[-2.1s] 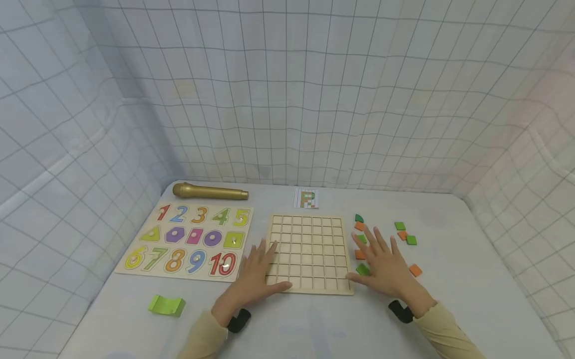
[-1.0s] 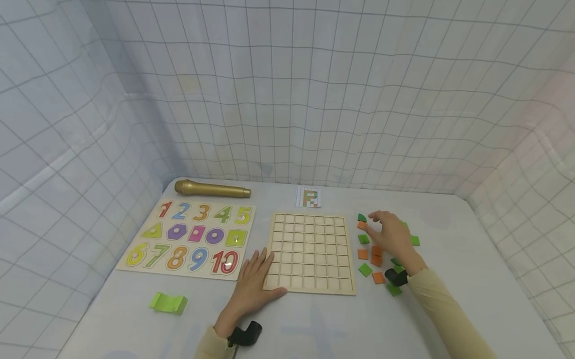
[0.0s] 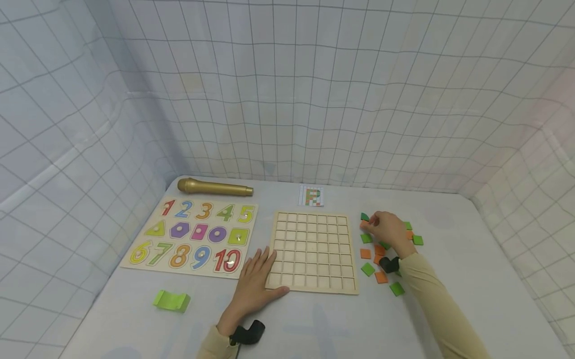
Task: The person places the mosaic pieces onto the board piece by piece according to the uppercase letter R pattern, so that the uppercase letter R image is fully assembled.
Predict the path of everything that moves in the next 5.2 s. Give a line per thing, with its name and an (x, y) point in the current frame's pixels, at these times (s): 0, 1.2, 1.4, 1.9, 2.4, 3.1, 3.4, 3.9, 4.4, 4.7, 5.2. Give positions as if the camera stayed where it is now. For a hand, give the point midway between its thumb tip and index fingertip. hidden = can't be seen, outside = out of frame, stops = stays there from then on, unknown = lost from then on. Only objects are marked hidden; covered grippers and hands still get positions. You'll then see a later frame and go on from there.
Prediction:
orange square mosaic tile: (365, 224) (364, 226) (363, 227) (343, 219) (313, 222) (302, 225) stops
right hand: (358, 226) (354, 227) (354, 226) (331, 220) (302, 223) (291, 225) (291, 225) (291, 226) (292, 226) (294, 225) (314, 218)

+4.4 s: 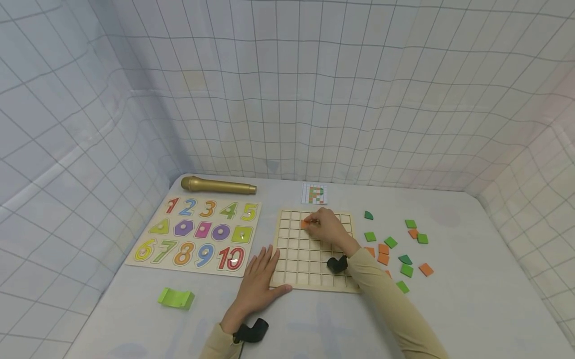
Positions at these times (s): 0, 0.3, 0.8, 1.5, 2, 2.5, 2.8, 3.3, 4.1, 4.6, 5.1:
green square mosaic tile: (370, 236) (370, 236) (370, 236) (370, 236) (370, 236) (369, 236) (370, 235) (369, 233) (367, 234) (334, 231) (310, 232)
right hand: (295, 224) (297, 224) (317, 217) (353, 220) (359, 229) (361, 234) (361, 235) (359, 234) (357, 234) (324, 232) (302, 232)

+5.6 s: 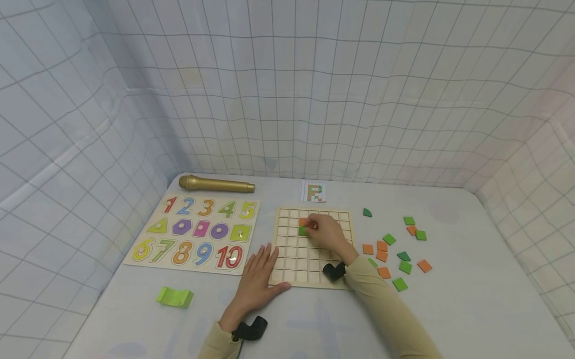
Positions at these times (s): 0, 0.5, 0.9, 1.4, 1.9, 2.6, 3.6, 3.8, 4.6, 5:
right hand: (295, 230) (296, 232) (295, 233) (298, 231) (329, 226) (353, 240) (356, 250) (356, 249) stops

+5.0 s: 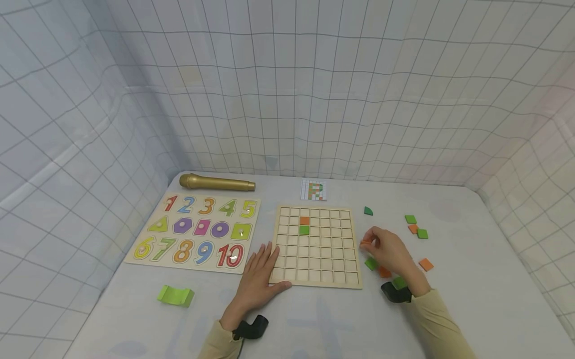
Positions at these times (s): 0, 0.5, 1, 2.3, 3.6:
orange square mosaic tile: (366, 244) (338, 237) (313, 237) (304, 240) (304, 240)
right hand: (354, 245) (329, 239) (303, 237) (297, 240) (297, 240)

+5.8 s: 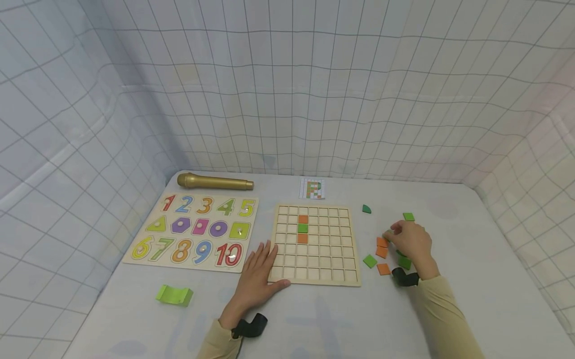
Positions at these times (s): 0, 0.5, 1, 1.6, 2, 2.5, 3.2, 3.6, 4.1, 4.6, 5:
green square mosaic tile: (388, 235) (388, 234) (388, 233) (366, 229) (333, 234) (307, 247) (302, 248) stops
right hand: (379, 234) (379, 235) (380, 235) (357, 230) (324, 237) (298, 247) (293, 248) (293, 248) (294, 249) (296, 248) (324, 231)

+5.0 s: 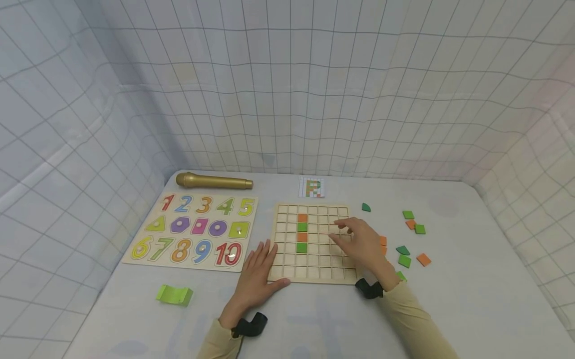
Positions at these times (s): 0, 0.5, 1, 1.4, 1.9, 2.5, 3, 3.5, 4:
orange square mosaic tile: (383, 240) (383, 240) (383, 240) (381, 240) (379, 239) (379, 234) (364, 233) (315, 250) (302, 258)
right hand: (323, 230) (361, 225) (371, 233) (371, 239) (372, 241) (367, 235) (351, 232) (306, 252) (290, 258)

